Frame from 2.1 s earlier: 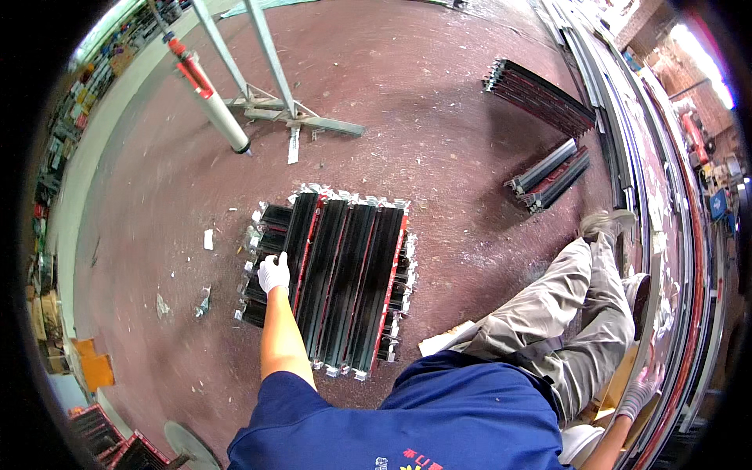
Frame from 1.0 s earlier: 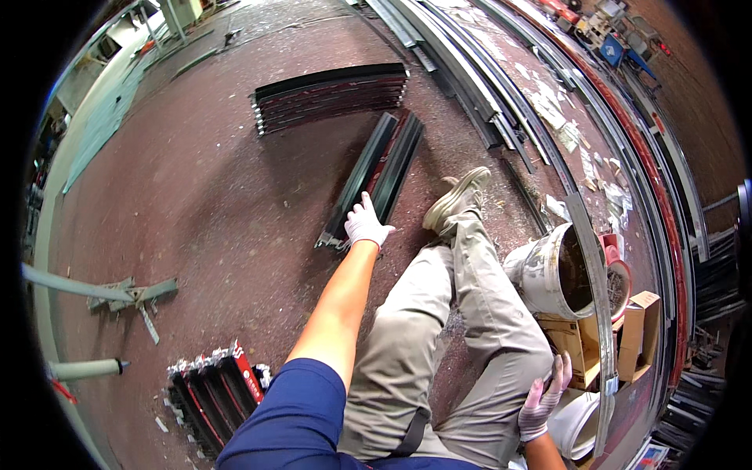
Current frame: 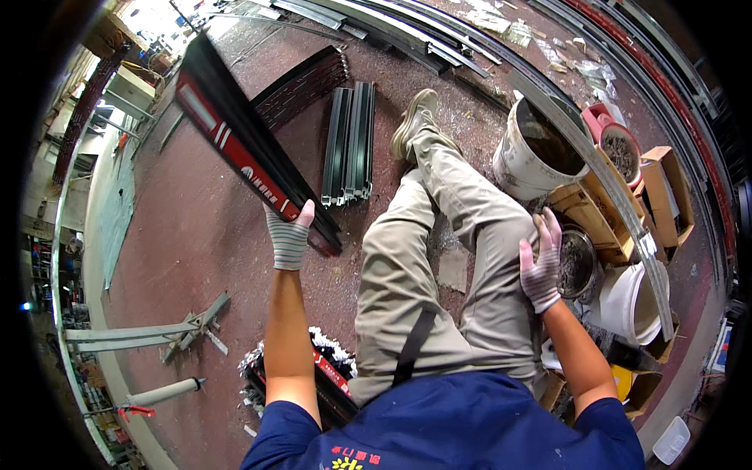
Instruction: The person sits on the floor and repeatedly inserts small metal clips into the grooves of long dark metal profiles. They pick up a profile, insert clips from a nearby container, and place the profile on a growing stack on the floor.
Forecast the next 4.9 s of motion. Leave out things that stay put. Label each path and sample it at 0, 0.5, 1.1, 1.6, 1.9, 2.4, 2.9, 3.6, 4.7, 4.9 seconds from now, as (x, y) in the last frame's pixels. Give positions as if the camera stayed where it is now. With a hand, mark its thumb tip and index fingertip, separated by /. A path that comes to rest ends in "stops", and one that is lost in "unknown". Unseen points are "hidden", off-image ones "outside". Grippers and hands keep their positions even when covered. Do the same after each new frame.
black metal profile with red film: (249, 143) (274, 151) (469, 274) (463, 275) (471, 274) (465, 280) (469, 283) (471, 283) (467, 279) (467, 278)
left hand: (312, 205)/(284, 186) (313, 246)/(272, 213) (437, 304)/(460, 259) (437, 299)/(456, 259) (430, 305)/(449, 264) (425, 301)/(450, 259) (427, 301)/(453, 258) (428, 301)/(454, 258) (423, 302)/(448, 258) (425, 302)/(447, 258)
right hand: (526, 244)/(537, 218) (546, 261)/(554, 252) (547, 272)/(549, 271) (548, 270)/(551, 269) (564, 266)/(569, 260) (590, 272)/(589, 272) (584, 301)/(589, 293) (584, 306)/(584, 297) (638, 260)/(656, 245) (638, 259)/(653, 245)

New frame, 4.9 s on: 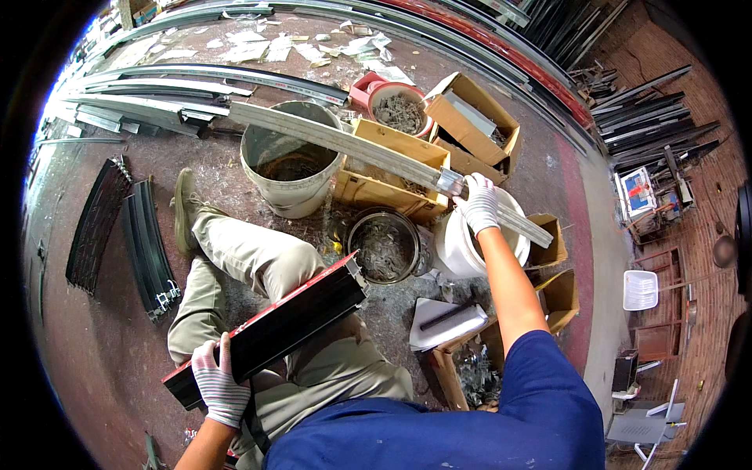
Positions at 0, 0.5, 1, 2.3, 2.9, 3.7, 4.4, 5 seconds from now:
silver corner bracket: hidden (471, 192) (383, 268) (384, 279) hidden hidden hidden hidden
silver corner bracket: hidden hidden hidden hidden hidden (471, 184) (370, 258) (363, 260)
right hand: (456, 200)/(466, 177) (463, 201)/(481, 183) (398, 268)/(387, 257) (401, 285)/(383, 270) (431, 212)/(447, 192) (465, 193)/(479, 178) (385, 257)/(375, 255) (375, 262)/(365, 255)

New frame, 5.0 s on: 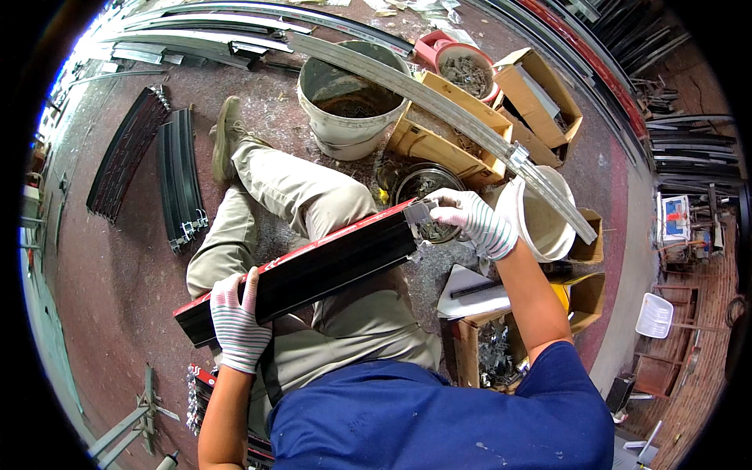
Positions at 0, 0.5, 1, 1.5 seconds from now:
silver corner bracket: (418, 213) (419, 216) (409, 218) (400, 217)
right hand: (432, 217)/(421, 208) (451, 202)/(419, 214) (431, 224)/(435, 221) (423, 222)/(429, 216)

